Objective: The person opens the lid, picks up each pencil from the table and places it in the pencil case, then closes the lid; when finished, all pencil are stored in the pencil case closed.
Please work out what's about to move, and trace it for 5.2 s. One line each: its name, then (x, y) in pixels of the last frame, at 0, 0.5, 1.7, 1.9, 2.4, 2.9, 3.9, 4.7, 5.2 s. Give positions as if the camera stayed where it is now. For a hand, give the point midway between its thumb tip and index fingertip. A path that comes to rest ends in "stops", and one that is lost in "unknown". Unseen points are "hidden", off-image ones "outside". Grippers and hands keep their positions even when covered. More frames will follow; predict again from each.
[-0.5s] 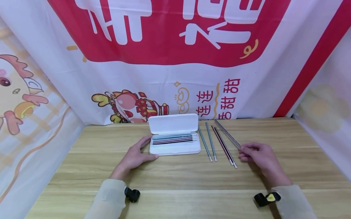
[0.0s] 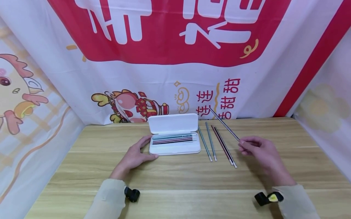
dark blue pencil: (226, 127) (208, 132) (188, 135) (185, 135) (177, 134) (174, 135) stops
right hand: (237, 139) (224, 140) (204, 134) (201, 133) (195, 131) (192, 131) (192, 132) (202, 130) (214, 140)

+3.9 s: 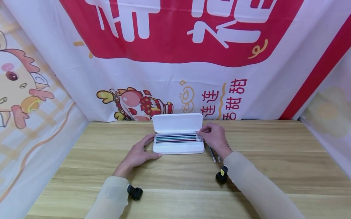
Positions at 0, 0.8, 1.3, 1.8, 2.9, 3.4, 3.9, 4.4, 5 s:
right hand: (196, 132) (206, 131) (218, 140) (228, 147) (231, 157) (231, 159) (232, 161) (232, 163) (237, 165)

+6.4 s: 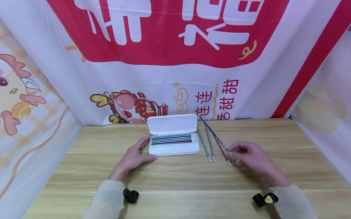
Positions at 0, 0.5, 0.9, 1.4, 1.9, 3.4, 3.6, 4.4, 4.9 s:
black pencil: (217, 137) (194, 133) (180, 136) (173, 137) stops
right hand: (224, 152) (210, 142) (196, 138) (189, 137) (186, 137) (191, 136) (192, 135) (210, 134) (221, 144)

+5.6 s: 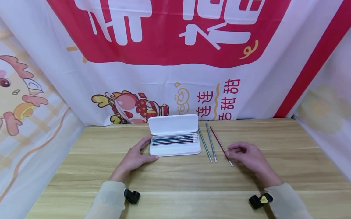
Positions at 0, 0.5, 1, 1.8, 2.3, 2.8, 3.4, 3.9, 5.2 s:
red pencil: (221, 147) (221, 147) (221, 147) (222, 146) (225, 140) (225, 134) (218, 128) (193, 127) (175, 139)
right hand: (224, 150) (223, 155) (225, 159) (227, 158) (230, 151) (231, 146) (226, 143) (209, 136) (189, 138)

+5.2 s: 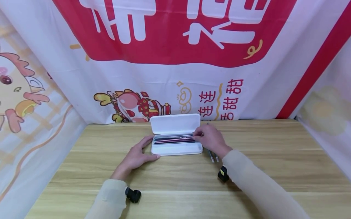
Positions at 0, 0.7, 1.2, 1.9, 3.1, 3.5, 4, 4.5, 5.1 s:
green pencil: (217, 158) (217, 158) (217, 158) (217, 158) (217, 158) (217, 158) (213, 146) stops
right hand: (190, 137) (191, 137) (196, 132) (208, 133) (217, 146) (216, 149) (214, 152) (214, 154) (215, 156)

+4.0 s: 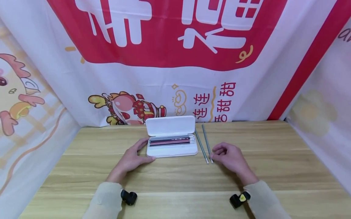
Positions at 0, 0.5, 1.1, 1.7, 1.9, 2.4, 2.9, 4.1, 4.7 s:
green pencil: (207, 144) (207, 143) (205, 143) (205, 142) (206, 141) (209, 133) (214, 125) (178, 136) (170, 137)
right hand: (209, 153) (209, 155) (210, 156) (211, 155) (212, 153) (217, 145) (223, 139) (200, 139) (190, 138)

